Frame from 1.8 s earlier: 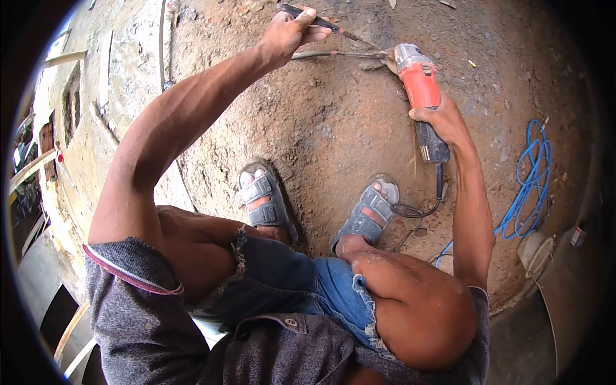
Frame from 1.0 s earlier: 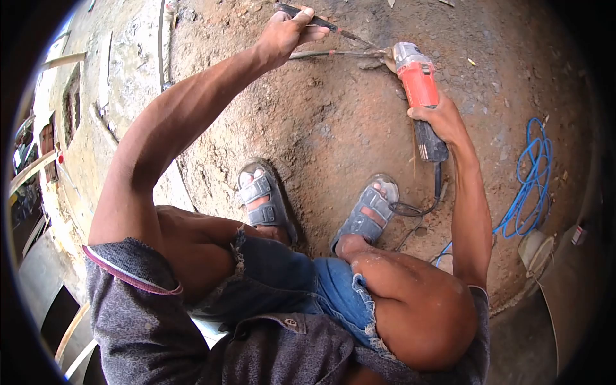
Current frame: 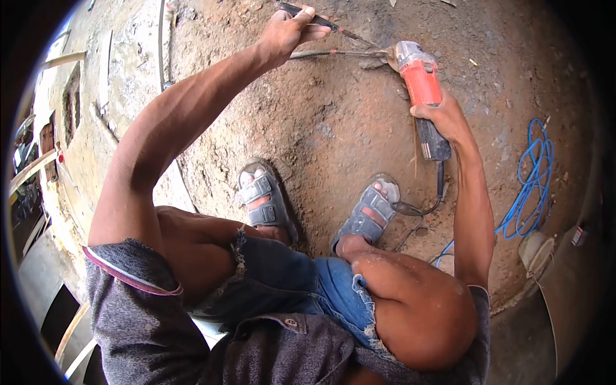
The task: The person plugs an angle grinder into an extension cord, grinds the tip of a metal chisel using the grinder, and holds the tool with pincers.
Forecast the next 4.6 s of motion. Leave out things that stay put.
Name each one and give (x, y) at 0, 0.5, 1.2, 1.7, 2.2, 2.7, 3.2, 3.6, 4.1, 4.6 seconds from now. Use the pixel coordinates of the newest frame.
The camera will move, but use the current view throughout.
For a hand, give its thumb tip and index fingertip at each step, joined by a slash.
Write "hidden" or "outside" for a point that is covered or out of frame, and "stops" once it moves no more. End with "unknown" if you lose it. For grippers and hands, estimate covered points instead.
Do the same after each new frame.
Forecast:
red angle grinder: (424, 91) (425, 90) (423, 92) (424, 92) (422, 92) (423, 92) (423, 91) (439, 96) (449, 103) (469, 125)
right hand: (414, 109)/(419, 95) (415, 109)/(420, 96) (415, 110)/(421, 96) (415, 110)/(421, 95) (414, 110)/(419, 95) (413, 111)/(420, 95) (414, 111)/(420, 94) (428, 112)/(433, 100) (438, 118)/(441, 104) (458, 141)/(462, 122)

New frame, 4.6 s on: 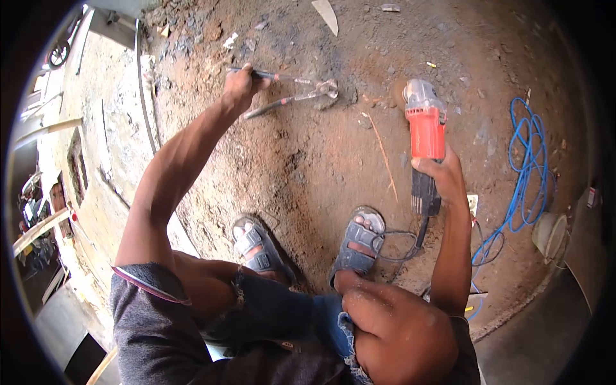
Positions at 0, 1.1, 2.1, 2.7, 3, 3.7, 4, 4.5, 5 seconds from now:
red angle grinder: (426, 140) (429, 143) (444, 152) (443, 152) (422, 146) (403, 142) (393, 135) (383, 131) (378, 129)
long-handled metal pincers: (287, 89) (291, 62) (318, 85) (301, 87) (294, 92) (294, 76) (296, 79) (291, 89) (289, 92)
left hand: (249, 64)/(260, 71) (268, 29)/(265, 31) (287, 93)/(280, 82) (239, 78)/(248, 72) (249, 70)/(260, 67) (265, 57)/(274, 64) (271, 59)/(283, 55) (263, 74)/(276, 69) (263, 77)/(273, 73)
right hand: (416, 161)/(421, 138) (418, 164)/(422, 140) (434, 172)/(438, 151) (433, 174)/(438, 149) (412, 168)/(417, 142) (393, 166)/(398, 143) (382, 156)/(388, 137) (374, 152)/(381, 135) (368, 153)/(377, 132)

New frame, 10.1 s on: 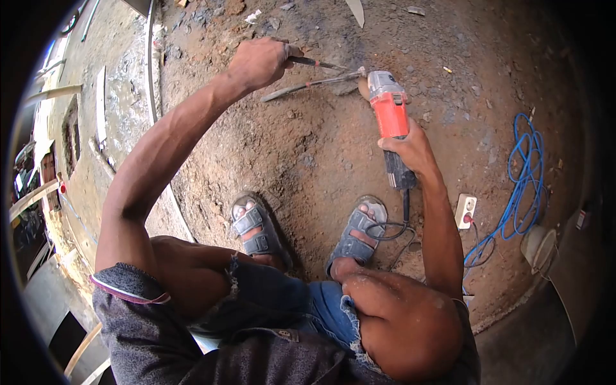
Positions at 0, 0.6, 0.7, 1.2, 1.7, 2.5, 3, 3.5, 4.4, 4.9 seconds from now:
red angle grinder: (392, 121) (391, 122) (391, 121) (399, 112) (396, 106) stops
right hand: (381, 143)/(391, 124) (380, 144)/(391, 123) (382, 143)/(393, 123) (390, 131)/(397, 115) (387, 127)/(395, 111) (386, 126)/(396, 110) (386, 126)/(397, 111) (387, 125)/(393, 109) (386, 125)/(395, 112) (386, 126)/(395, 117)

